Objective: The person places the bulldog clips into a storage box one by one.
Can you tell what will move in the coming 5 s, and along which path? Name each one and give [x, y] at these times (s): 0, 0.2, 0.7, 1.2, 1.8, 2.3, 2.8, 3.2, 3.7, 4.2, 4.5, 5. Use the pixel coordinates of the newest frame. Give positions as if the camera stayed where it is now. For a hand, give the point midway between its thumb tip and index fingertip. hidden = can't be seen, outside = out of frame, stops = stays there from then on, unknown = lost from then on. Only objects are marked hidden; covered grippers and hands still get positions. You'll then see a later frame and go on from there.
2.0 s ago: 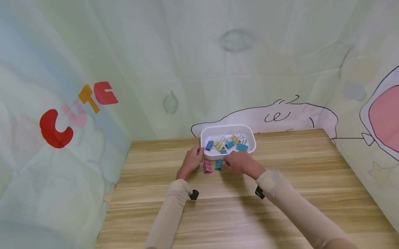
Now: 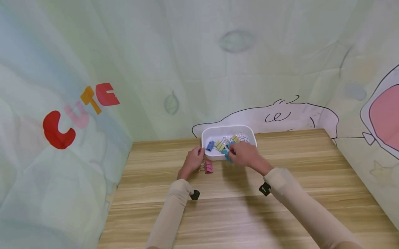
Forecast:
teal bulldog clip: [228, 156] [228, 148] [231, 142] [230, 139] [238, 151] stops
left hand: [197, 151] [198, 151] [197, 151] [197, 151] [198, 151] [198, 151] [198, 150] [198, 151] [198, 151] [194, 152] [193, 160] [196, 165]
right hand: [224, 154] [225, 148] [227, 139] [225, 134] [230, 134] [241, 134] [248, 139] [247, 143] stops

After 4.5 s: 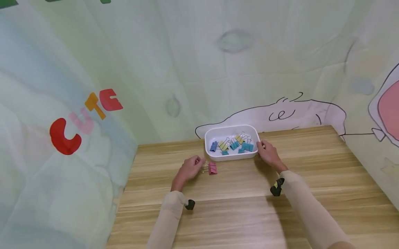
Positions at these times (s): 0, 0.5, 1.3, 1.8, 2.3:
pink bulldog clip: [213, 169] [213, 169] [209, 167] [211, 152] [215, 143]
left hand: [196, 161] [199, 166] [198, 164] [200, 149] [204, 137]

